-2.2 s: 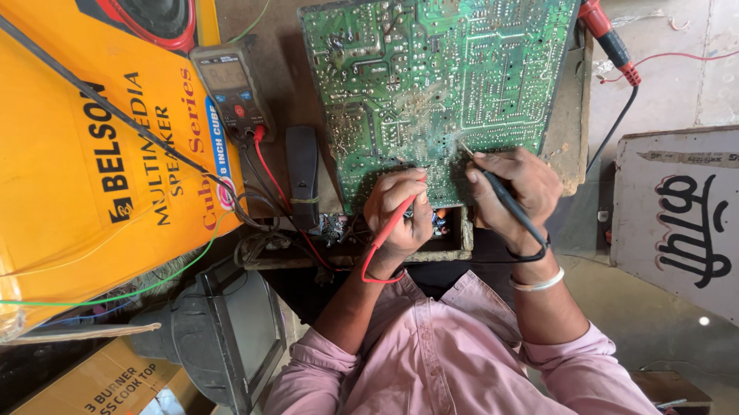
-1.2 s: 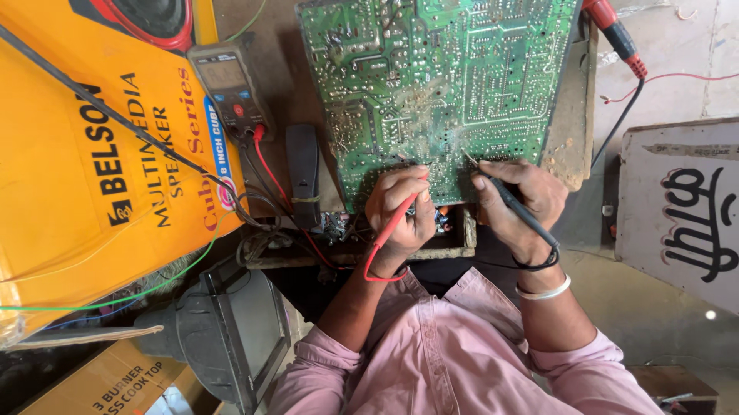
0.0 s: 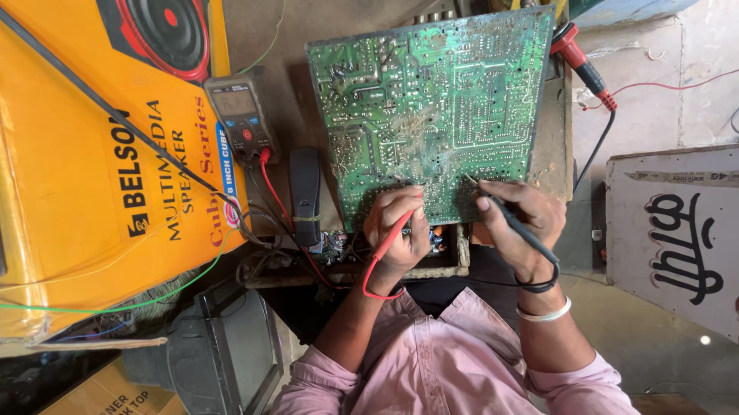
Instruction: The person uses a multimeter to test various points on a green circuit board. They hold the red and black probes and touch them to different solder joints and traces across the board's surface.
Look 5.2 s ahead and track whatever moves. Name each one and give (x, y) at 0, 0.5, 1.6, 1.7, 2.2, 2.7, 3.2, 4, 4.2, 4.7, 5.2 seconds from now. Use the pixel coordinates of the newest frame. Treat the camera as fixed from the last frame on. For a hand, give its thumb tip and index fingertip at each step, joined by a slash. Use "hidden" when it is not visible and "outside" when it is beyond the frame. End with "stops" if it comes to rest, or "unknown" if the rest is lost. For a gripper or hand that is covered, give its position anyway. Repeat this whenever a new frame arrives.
black multimeter probe: (517, 226) (506, 226) (493, 224) (493, 225) (489, 228) (488, 228) (492, 228) (501, 237) (499, 236) (496, 235) (505, 231)
right hand: (479, 198)/(487, 186) (469, 201)/(478, 187) (466, 198)/(475, 190) (466, 197)/(474, 188) (462, 196)/(472, 188) (462, 199)/(470, 191) (468, 201)/(477, 193) (471, 205)/(478, 204) (468, 206)/(477, 205) (465, 204)/(473, 201) (479, 201)/(492, 194)

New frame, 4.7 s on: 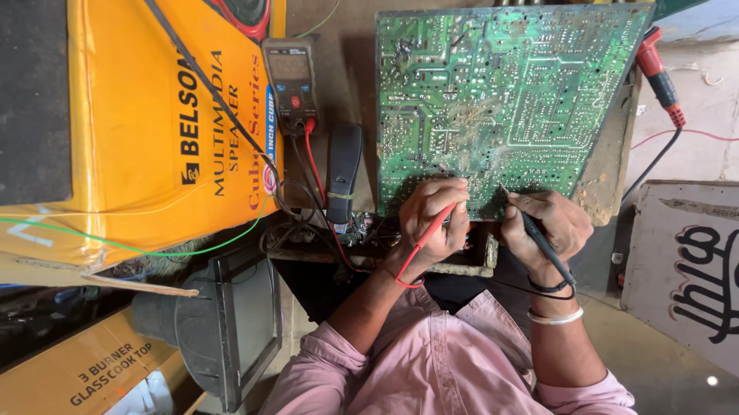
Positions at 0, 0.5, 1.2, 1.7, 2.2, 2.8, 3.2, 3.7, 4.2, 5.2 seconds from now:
black multimeter probe: (536, 234) (545, 232) (532, 222) (542, 217) (576, 153) (623, 188) (643, 211) (566, 218) (562, 229) (544, 232)
right hand: (508, 198)/(516, 196) (522, 197)/(538, 192) (508, 193)/(522, 191) (518, 188)/(534, 183) (549, 130)/(574, 118) (615, 167)/(617, 146) (627, 172)/(634, 160) (537, 184)/(555, 177) (521, 201)/(530, 196) (503, 211)/(508, 199)

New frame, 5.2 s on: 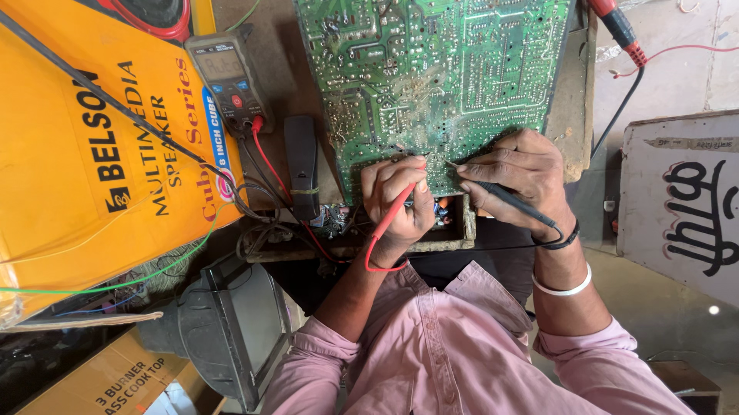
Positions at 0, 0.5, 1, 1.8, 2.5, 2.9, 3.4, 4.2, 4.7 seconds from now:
black multimeter probe: (506, 197) (512, 195) (517, 187) (610, 211) (600, 182) (587, 204) (524, 161) (506, 144) (497, 139)
right hand: (464, 182)/(466, 169) (468, 175)/(476, 168) (480, 160)/(483, 154) (586, 192)/(575, 181) (572, 149)/(566, 144) (558, 166)/(553, 164) (497, 116)/(524, 116) (477, 116)/(492, 107) (472, 120)/(487, 106)

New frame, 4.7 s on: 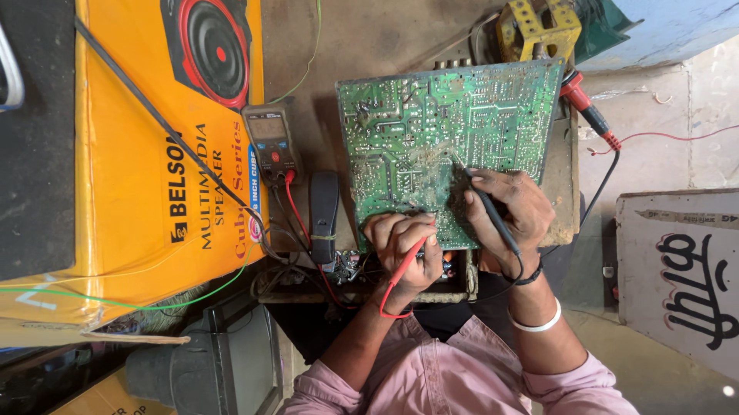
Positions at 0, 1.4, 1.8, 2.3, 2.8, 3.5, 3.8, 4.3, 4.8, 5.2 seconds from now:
black multimeter probe: (488, 207) (486, 197) (487, 198) (483, 197) (484, 198) (488, 208) (586, 187) (569, 160) stops
right hand: (467, 190)/(480, 180) (469, 180)/(471, 176) (468, 181)/(470, 174) (467, 182)/(470, 175) (468, 183)/(469, 174) (476, 198)/(479, 186) (585, 168)/(593, 166) (571, 155)/(575, 148) (579, 168)/(579, 167) (580, 162)/(577, 160)

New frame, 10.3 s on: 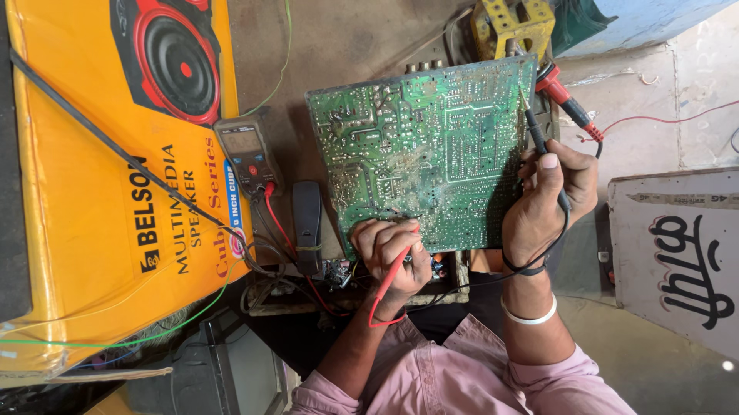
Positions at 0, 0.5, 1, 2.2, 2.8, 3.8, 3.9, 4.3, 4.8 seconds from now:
black multimeter probe: (545, 154) (550, 152) (544, 149) (548, 145) (546, 143) (544, 138) stops
right hand: (554, 156)/(551, 151) (559, 155)/(557, 141) (551, 152)/(548, 138) (555, 151)/(553, 135) (551, 150)/(552, 133) (551, 151)/(551, 123) (549, 150)/(551, 122) (549, 151)/(551, 123) (548, 156)/(553, 128)

